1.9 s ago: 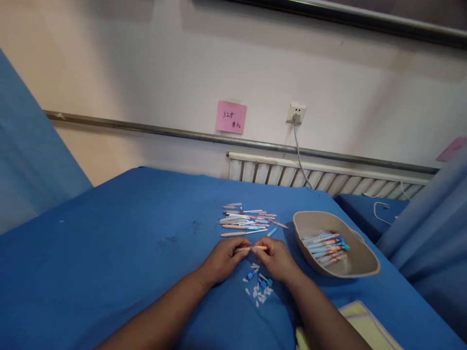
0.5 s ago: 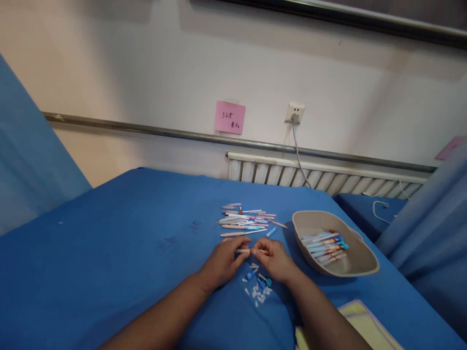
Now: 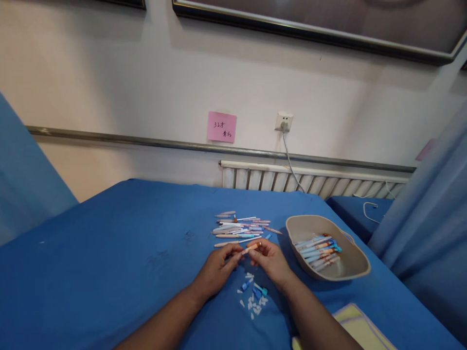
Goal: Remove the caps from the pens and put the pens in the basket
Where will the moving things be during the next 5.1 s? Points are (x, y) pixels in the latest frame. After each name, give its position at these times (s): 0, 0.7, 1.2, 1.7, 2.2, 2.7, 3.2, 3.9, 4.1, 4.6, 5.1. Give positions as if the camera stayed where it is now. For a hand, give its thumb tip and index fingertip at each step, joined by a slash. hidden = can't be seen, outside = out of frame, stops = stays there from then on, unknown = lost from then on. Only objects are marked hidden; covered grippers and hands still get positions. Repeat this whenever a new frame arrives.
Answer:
teal pen cap with white stem: (263, 291) (263, 291) (263, 291) (263, 291) (263, 291) (263, 291) (263, 291) (261, 285) (258, 276) (260, 249) (259, 259)
left hand: (243, 255)/(247, 254) (245, 259)/(247, 263) (244, 255)/(246, 263) (243, 254)/(244, 267) (245, 256)/(247, 259) (244, 254)/(248, 261) (240, 250)/(243, 258) stops
right hand: (249, 251)/(248, 249) (245, 254)/(250, 258) (256, 241)/(255, 246) (258, 244)/(256, 247) (252, 248)/(253, 246) (250, 250)/(250, 248) (253, 262)/(259, 265) (268, 293)/(264, 287) (265, 282)/(260, 279) (261, 252)/(262, 251) (262, 259)/(261, 259)

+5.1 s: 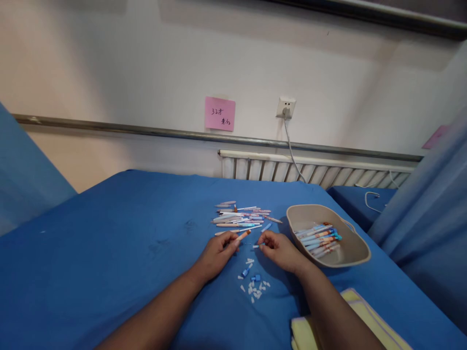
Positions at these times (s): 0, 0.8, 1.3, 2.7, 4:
blue pen cap with white stem: (257, 278) (257, 278) (257, 278) (260, 238) (258, 234)
right hand: (261, 248)/(260, 247) (258, 253)/(261, 258) (260, 257)/(259, 252) (260, 241)/(259, 237) (255, 249)/(255, 236)

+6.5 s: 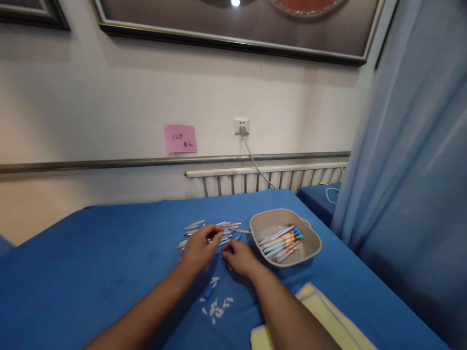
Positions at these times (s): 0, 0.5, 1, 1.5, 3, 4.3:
peach and white pen: hidden (189, 262) (192, 269) (189, 266) (200, 273) (187, 264)
thin white pen refill: hidden (212, 255) (212, 255) (212, 255) (215, 269) (204, 266)
left hand: (222, 236)/(224, 235) (182, 263)/(187, 258) (195, 268)/(199, 267) (190, 264)/(197, 262) (205, 275)/(207, 277) (203, 264)/(202, 266)

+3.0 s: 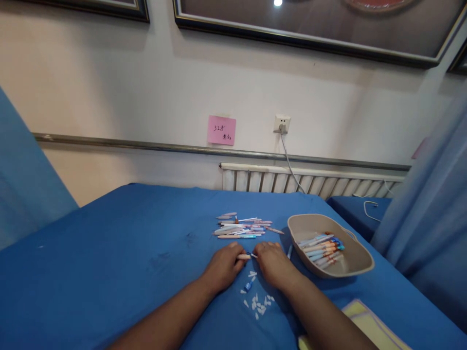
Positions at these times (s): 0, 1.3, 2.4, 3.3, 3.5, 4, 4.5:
peach and white pen: (243, 257) (232, 244) (238, 245) (244, 255) (249, 260) (259, 265) (244, 242)
thin white pen refill: (254, 256) (248, 250) (249, 245) hidden hidden hidden hidden
left hand: (243, 260)/(245, 262) (243, 249)/(241, 251) (241, 247)/(245, 249) (245, 257)/(248, 261) (249, 263)/(252, 267) (259, 273)/(262, 279) (248, 249)/(251, 243)
right hand: (262, 256)/(255, 257) (256, 253)/(250, 253) (258, 250)/(249, 246) (256, 256)/(250, 255) (255, 247)/(251, 248) (274, 233)/(254, 234) (271, 250)/(272, 242)

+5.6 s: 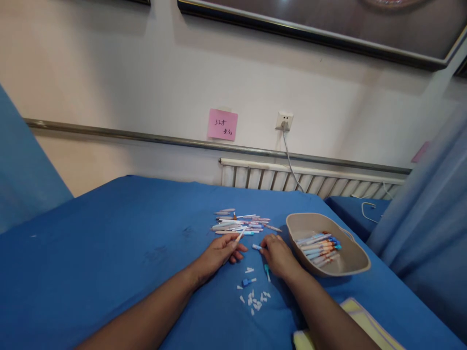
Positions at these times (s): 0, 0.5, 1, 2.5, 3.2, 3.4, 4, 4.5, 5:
peach and white pen: (238, 239) (241, 240) (239, 248) (238, 254) (238, 255) (238, 254) (238, 254) (238, 256) (233, 241)
light blue pen sleeve: (258, 248) (260, 234) (255, 243) (254, 252) (257, 254) (255, 253) (255, 254) (254, 255) (243, 235)
left hand: (241, 242)/(244, 239) (242, 245)/(241, 245) (243, 251)/(246, 251) (245, 257)/(248, 256) (245, 258)/(247, 247) (244, 257)/(246, 246) (244, 257)/(247, 246) (243, 259)/(247, 247) (239, 243)/(241, 247)
right hand: (263, 248)/(262, 248) (266, 231)/(265, 236) (259, 239)/(258, 242) (250, 255)/(251, 251) (249, 254)/(252, 261) (249, 258)/(250, 253) (251, 255)/(252, 260) (251, 255)/(251, 257) (255, 252)/(259, 255)

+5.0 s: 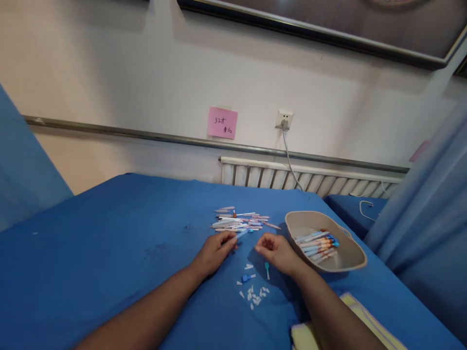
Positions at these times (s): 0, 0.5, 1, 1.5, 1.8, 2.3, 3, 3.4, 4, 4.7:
blue pen cap with white stem: (246, 278) (255, 255) (264, 233) (262, 234) (261, 234) (258, 237) (259, 239) (255, 228) (259, 234) (258, 234)
peach and white pen: (233, 239) (234, 238) (235, 244) (235, 244) (236, 244) (237, 246) (240, 247) (240, 241) (245, 248) (245, 247)
light blue pen sleeve: (243, 233) (242, 234) (245, 240) (245, 240) (249, 240) (247, 243) (248, 243) (246, 236) (251, 242) (251, 242)
left hand: (239, 241)/(241, 245) (240, 242)/(240, 239) (242, 248)/(241, 245) (241, 247)/(242, 244) (241, 247)/(242, 245) (242, 248)/(244, 247) (246, 250)/(247, 249) (244, 245)/(245, 245) (249, 249)/(246, 252) (249, 247)/(247, 250)
right hand: (255, 250)/(258, 253) (249, 274)/(241, 269) (262, 234)/(265, 230) (260, 236)/(262, 230) (260, 236)/(260, 230) (255, 241)/(257, 237) (250, 245)/(254, 239) (259, 233)/(257, 231) (259, 231)/(258, 231) (262, 231)/(256, 238)

